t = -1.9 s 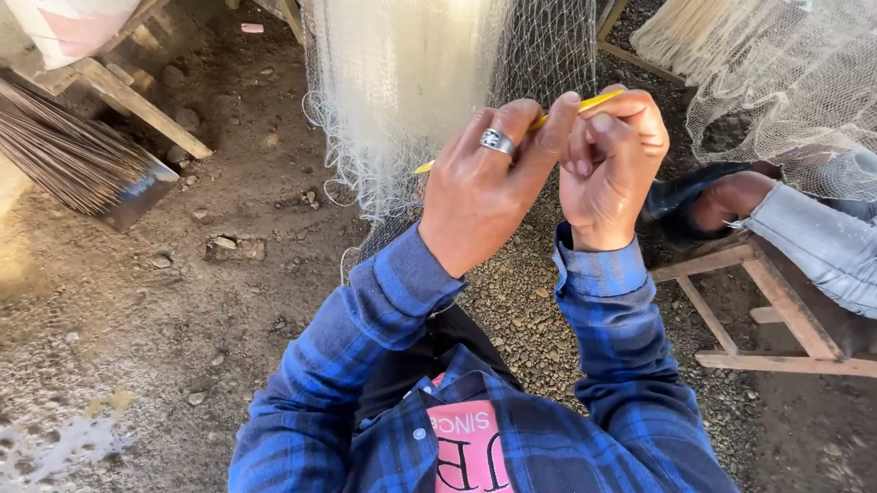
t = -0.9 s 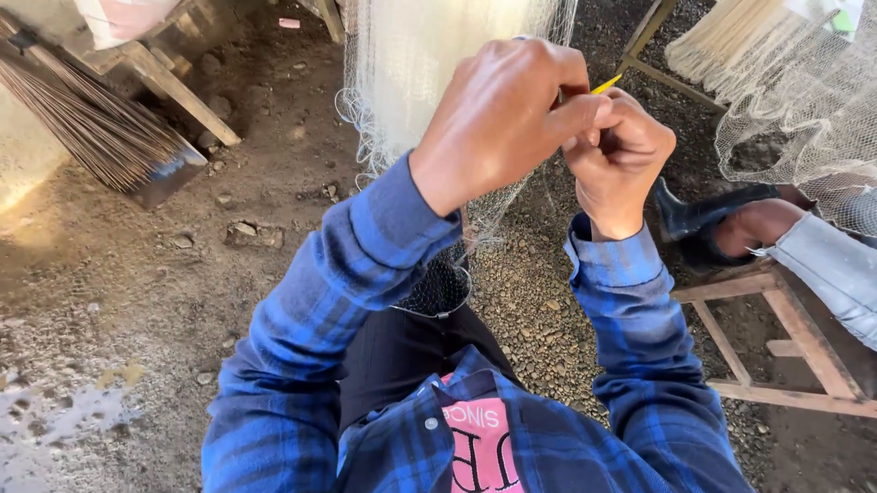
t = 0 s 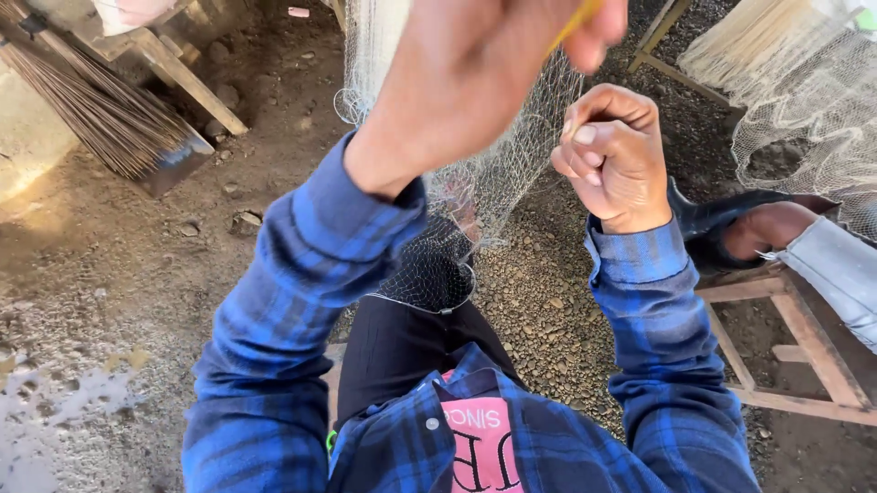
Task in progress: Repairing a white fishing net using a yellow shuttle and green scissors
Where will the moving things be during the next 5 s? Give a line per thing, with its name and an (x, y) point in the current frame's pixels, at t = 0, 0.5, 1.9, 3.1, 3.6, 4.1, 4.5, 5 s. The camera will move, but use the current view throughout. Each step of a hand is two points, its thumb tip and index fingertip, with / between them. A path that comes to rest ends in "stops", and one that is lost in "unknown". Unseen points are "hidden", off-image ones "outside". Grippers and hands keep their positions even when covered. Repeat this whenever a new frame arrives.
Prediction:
yellow netting shuttle: (575, 22) (492, 190) (499, 244) (609, 112) (525, 75) (491, 18) (499, 65) (552, 194)
white fishing net: (473, 171) (461, 101) (462, 97) (444, 90) (421, 75) (484, 117) (406, 65) (461, 101)
left hand: outside/(602, 41) (547, 256)/(543, 255) (475, 264)/(498, 227) (623, 106)/(627, 97) (596, 89)/(617, 97) outside (563, 116)/(568, 110) (558, 288)/(558, 278)
right hand: (569, 135)/(570, 130) (572, 141)/(569, 138) (586, 151)/(585, 149) (611, 123)/(600, 150) (602, 134)/(605, 127) (601, 132)/(606, 129) (603, 137)/(606, 130) (578, 139)/(581, 143)

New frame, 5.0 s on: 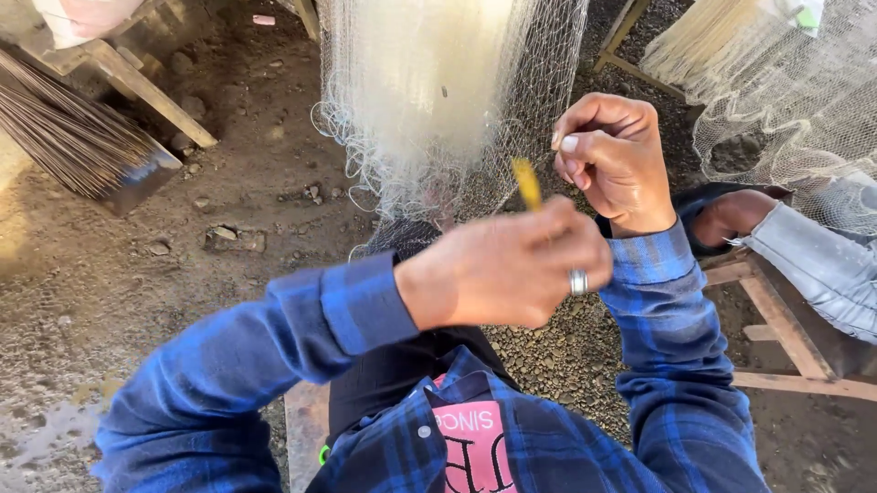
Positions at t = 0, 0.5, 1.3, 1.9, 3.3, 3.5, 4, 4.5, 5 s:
yellow netting shuttle: (532, 194) (439, 270) (504, 200) (511, 161) (496, 173) (506, 215) (521, 357) (523, 351) (543, 389)
white fishing net: (438, 107) (442, 105) (448, 104) (451, 86) (456, 90) (452, 98) (443, 108) stops
left hand: (543, 286)/(543, 276) (444, 290)/(452, 265) (487, 218)/(515, 184) (538, 153)/(565, 144) (570, 207)/(578, 204) (577, 254)/(582, 242) (543, 377)/(560, 377) (545, 371)/(559, 366) (560, 419)/(586, 416)
right hand: (554, 140)/(557, 144) (558, 142)/(558, 142) (583, 149)/(582, 149) (591, 142)/(589, 141) (585, 147)/(585, 146) (577, 151)/(579, 149) (564, 149)/(564, 152) (581, 153)/(573, 154) (594, 148)/(591, 151)

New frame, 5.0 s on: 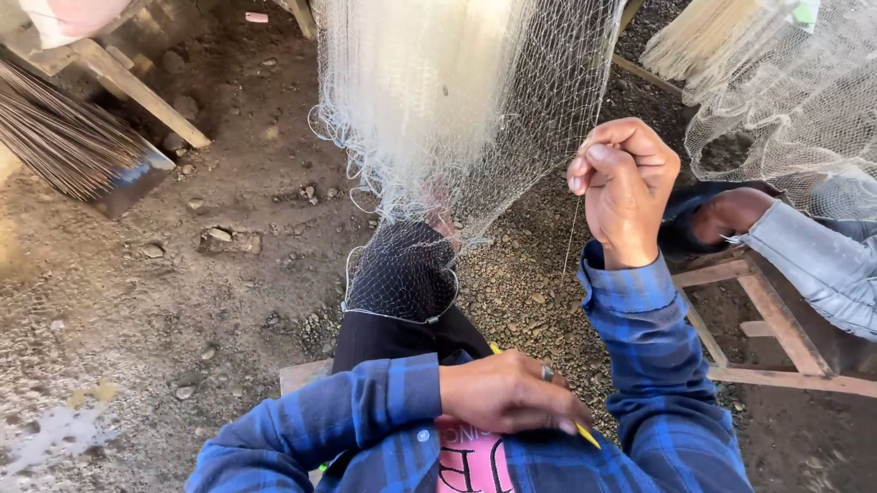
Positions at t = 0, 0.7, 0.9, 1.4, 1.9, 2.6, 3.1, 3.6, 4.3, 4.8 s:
yellow netting shuttle: (544, 394) (519, 165) (539, 145) (661, 83) (480, 112) (484, 118) (488, 143) (535, 330) (543, 370) (557, 399)
white fishing net: (444, 107) (452, 95) (448, 89) (400, 93) (423, 60) (449, 51) (450, 90) (445, 108) stops
left hand: (562, 425)/(589, 421) (552, 157)/(578, 137) (590, 142)/(627, 115) (636, 112)/(653, 53) (545, 108)/(541, 134) (545, 123)/(555, 127) (585, 188)/(585, 185) (600, 391)/(581, 397) (571, 405)/(576, 402) (575, 433)/(595, 429)
right hand: (595, 149)/(592, 154) (605, 148)/(605, 152) (605, 133)/(604, 149) (586, 132)/(599, 173) (591, 145)/(593, 144) (605, 149)/(605, 146) (597, 148)/(596, 144) (580, 151)/(583, 152) (587, 149)/(585, 152) (599, 145)/(595, 151)

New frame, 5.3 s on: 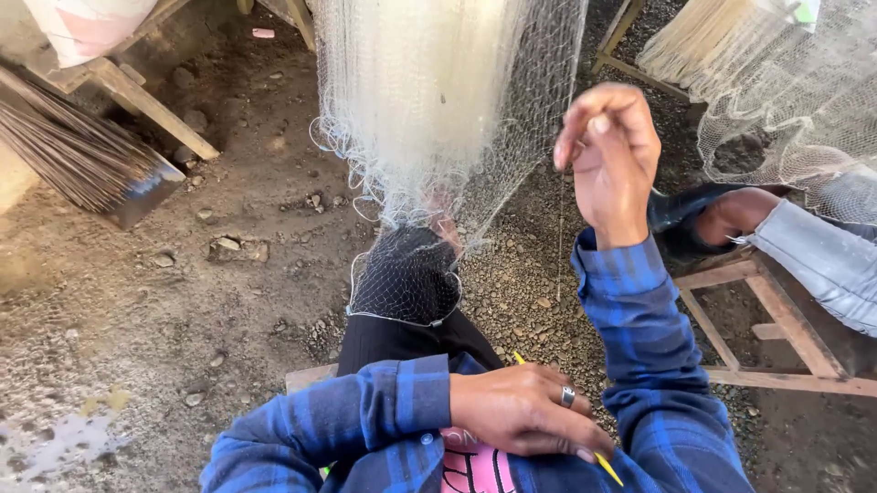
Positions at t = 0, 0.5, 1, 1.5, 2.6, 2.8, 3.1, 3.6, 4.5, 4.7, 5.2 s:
yellow netting shuttle: (567, 418) (557, 393) (546, 203) (599, 112) (730, 404) (727, 369) (732, 391) (726, 384) (718, 411) (714, 411) (665, 411)
white fishing net: (438, 110) (445, 106) (469, 105) (477, 99) (460, 110) (450, 111) (447, 115) (448, 117) (458, 120) (457, 122) (448, 118)
left hand: (581, 452)/(612, 450) (571, 421)/(598, 418) (536, 209)/(564, 177) (586, 122)/(615, 96) (797, 459)/(801, 461) (794, 413)/(796, 420) (791, 437)/(813, 445) (785, 427)/(801, 430) (772, 451)/(793, 461) (766, 447)/(789, 459) (725, 467)/(747, 471)
right hand: (592, 113)/(588, 115) (608, 93)/(603, 98) (716, 92)/(689, 99) (722, 99)/(696, 106) (634, 110)/(616, 104) (618, 108)/(607, 92) (601, 99)/(603, 80) (594, 104)/(589, 90) (635, 103)/(630, 87) (640, 113)/(648, 115) (583, 134)/(587, 132)

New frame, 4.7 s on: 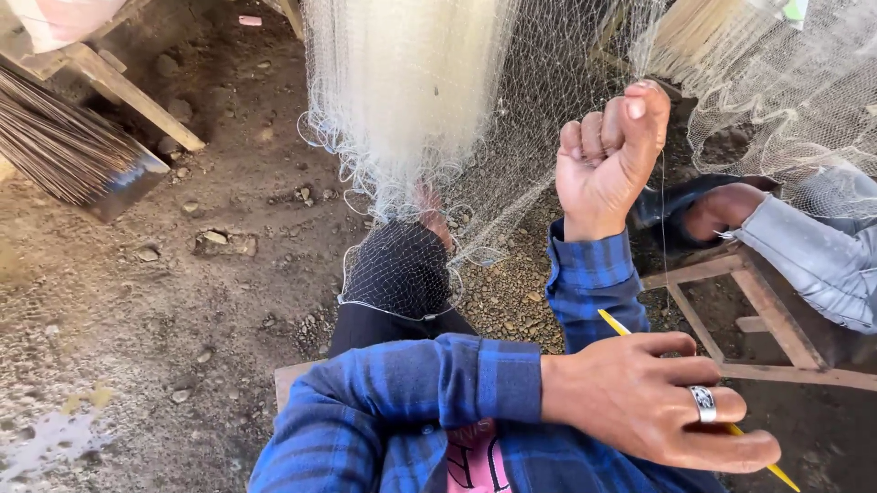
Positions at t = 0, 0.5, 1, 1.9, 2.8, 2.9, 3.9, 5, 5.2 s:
yellow netting shuttle: (697, 400) (650, 401) (644, 398) (486, 121) (646, 15) (667, 1) (490, 342) (629, 383) (513, 19)
white fishing net: (444, 110) (435, 106) (438, 106) (443, 76) (371, 67) (368, 61) (434, 99) (431, 97) (345, 72)
left hand: (747, 434)/(770, 446) (708, 454)/(729, 458) (686, 435)/(709, 440) (523, 116)/(548, 104) unknown
right hand: (629, 102)/(636, 104) (572, 123)/(576, 122) (574, 128)/(572, 130) (582, 130)/(585, 133) (555, 115)/(553, 113) (564, 118)/(564, 112) (560, 126)/(559, 123) (583, 112)/(566, 118) (565, 119)/(566, 124)

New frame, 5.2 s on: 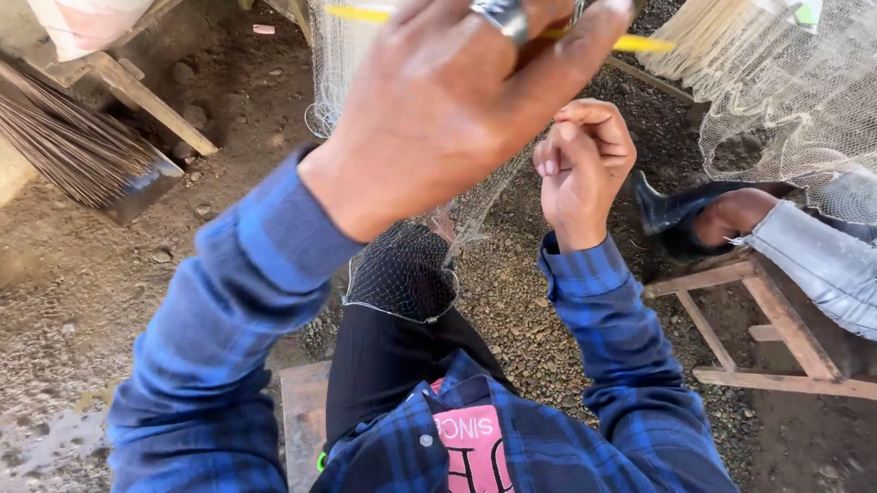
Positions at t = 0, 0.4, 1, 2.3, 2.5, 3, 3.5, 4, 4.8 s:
yellow netting shuttle: (504, 29) (617, 401) (558, 15) (486, 124) (486, 117) (495, 108) (497, 117) (513, 118) (558, 362)
white fishing net: (349, 82) (431, 103) (447, 150) (426, 86) (430, 84) (435, 74) (433, 80) (424, 77) (427, 99)
left hand: (599, 81)/(625, 59) (662, 456)/(709, 465) (575, 46)/(586, 21) (491, 124)/(526, 118) (506, 119)/(533, 115) (541, 129)/(552, 120) (547, 141)/(562, 123) (556, 121)/(552, 110) (610, 414)/(604, 416)
right hand: (566, 126)/(567, 130) (555, 129)/(558, 119) (586, 120)/(571, 140) (586, 113)/(558, 136) (585, 117)/(555, 137) (579, 113)/(538, 152) (574, 136)/(546, 163) (554, 133)/(525, 166) (560, 141)/(538, 138)

